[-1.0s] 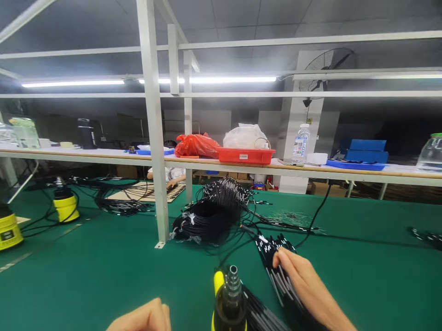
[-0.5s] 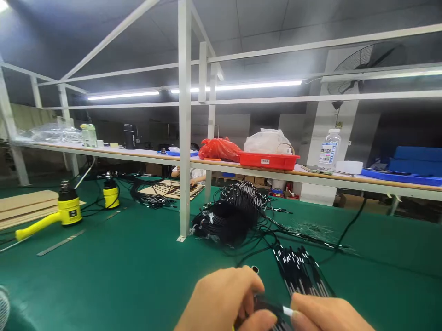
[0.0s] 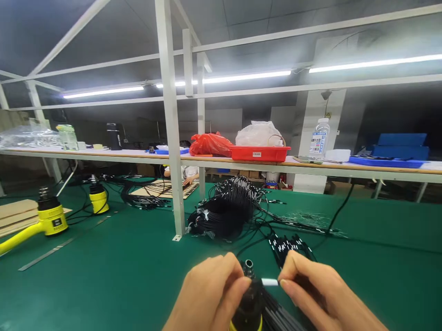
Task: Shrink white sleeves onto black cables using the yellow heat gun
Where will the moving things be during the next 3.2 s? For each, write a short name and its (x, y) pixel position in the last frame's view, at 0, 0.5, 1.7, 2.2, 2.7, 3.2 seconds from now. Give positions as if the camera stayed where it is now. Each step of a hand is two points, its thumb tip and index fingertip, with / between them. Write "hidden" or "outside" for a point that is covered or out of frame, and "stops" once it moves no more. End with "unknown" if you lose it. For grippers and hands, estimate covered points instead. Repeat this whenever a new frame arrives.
black cable with white sleeve: (270, 282) (262, 259) (251, 261) stops
left hand: (245, 277)/(238, 300) (243, 252)/(228, 278) (235, 255)/(232, 272) (235, 248)/(232, 275) (236, 255)/(235, 272) (236, 249)/(231, 274)
right hand: (282, 277)/(293, 302) (269, 254)/(282, 274) (259, 258)/(269, 272) (262, 259)/(264, 278) stops

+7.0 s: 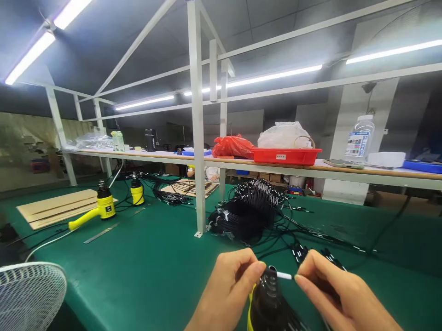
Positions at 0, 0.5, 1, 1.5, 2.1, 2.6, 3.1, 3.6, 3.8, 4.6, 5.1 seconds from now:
black cable with white sleeve: (284, 276) (275, 266) stops
left hand: (261, 259)/(253, 287) (258, 255)/(251, 275) (259, 258)/(254, 273) (260, 254)/(256, 269) (259, 255)/(254, 273) (257, 249)/(249, 277) (258, 252)/(256, 270) (256, 248)/(249, 274) (257, 249)/(248, 277) (257, 250)/(254, 266) (257, 244)/(255, 264)
right hand: (292, 277)/(309, 301) (288, 265)/(297, 284) (288, 266)/(296, 284) (290, 266)/(294, 285) (288, 268)/(287, 282) (290, 268)/(291, 287) (292, 269)/(294, 286) (287, 266)/(291, 288) (288, 267)/(294, 293) (286, 266)/(295, 289) (290, 273)/(297, 296)

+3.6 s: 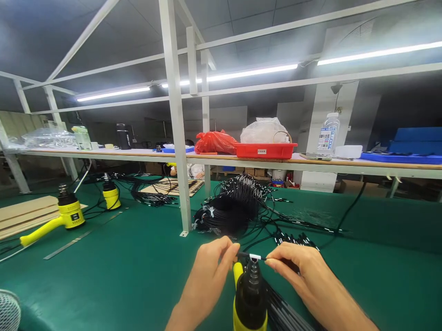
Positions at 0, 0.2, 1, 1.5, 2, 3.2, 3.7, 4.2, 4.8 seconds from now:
black cable with white sleeve: hidden hidden hidden hidden hidden hidden (278, 239) (267, 269) (260, 260)
left hand: (238, 242)/(232, 268) (239, 243)/(231, 272) (239, 244)/(236, 260) (238, 238)/(237, 258) (238, 244)/(240, 254) unknown
right hand: (267, 255)/(271, 274) (268, 255)/(274, 279) (266, 255)/(274, 275) (269, 262)/(275, 282) (268, 260)/(274, 278) (264, 264)/(268, 268) (294, 241)/(307, 261) (281, 267)/(294, 290) (267, 257)/(284, 276)

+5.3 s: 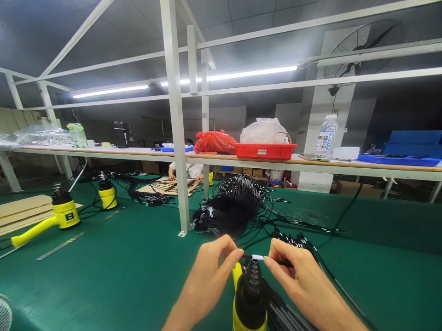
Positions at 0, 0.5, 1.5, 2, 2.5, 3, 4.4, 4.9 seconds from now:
black cable with white sleeve: hidden hidden hidden hidden hidden hidden (287, 236) (274, 293)
left hand: (242, 247)/(236, 267) (241, 250)/(238, 262) (241, 250)/(240, 262) (240, 254)/(239, 258) (241, 248)/(237, 264) (235, 238)/(229, 262) unknown
right hand: (266, 255)/(280, 274) (268, 254)/(279, 273) (269, 256)/(276, 274) (269, 257)/(274, 274) (268, 256)/(276, 276) (273, 249)/(283, 276) (290, 232)/(296, 248) (271, 281)/(279, 298)

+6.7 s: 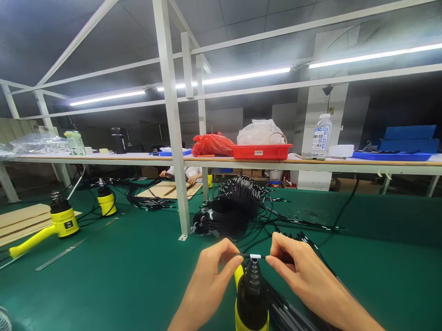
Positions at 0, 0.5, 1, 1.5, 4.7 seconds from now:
left hand: (242, 253)/(239, 267) (238, 247)/(235, 276) (241, 252)/(239, 265) (237, 246)/(231, 270) (220, 281)/(227, 277)
right hand: (268, 255)/(280, 267) (268, 256)/(277, 275) (269, 257)/(277, 272) (268, 255)/(276, 277) (301, 271)/(306, 295)

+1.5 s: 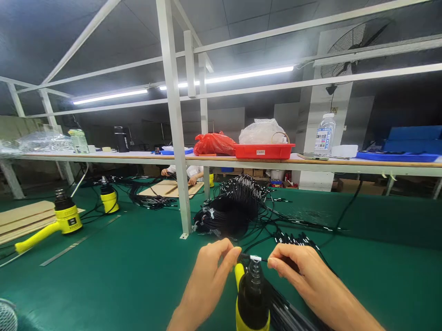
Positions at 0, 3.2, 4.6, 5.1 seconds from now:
black cable with white sleeve: hidden (291, 267) (258, 256) (260, 255)
left hand: (239, 245)/(233, 269) (222, 279)/(229, 276) (245, 250)/(242, 265) (241, 245)/(240, 269)
right hand: (270, 255)/(278, 277) (303, 271)/(308, 296) (266, 254)/(276, 268) (272, 255)/(276, 274)

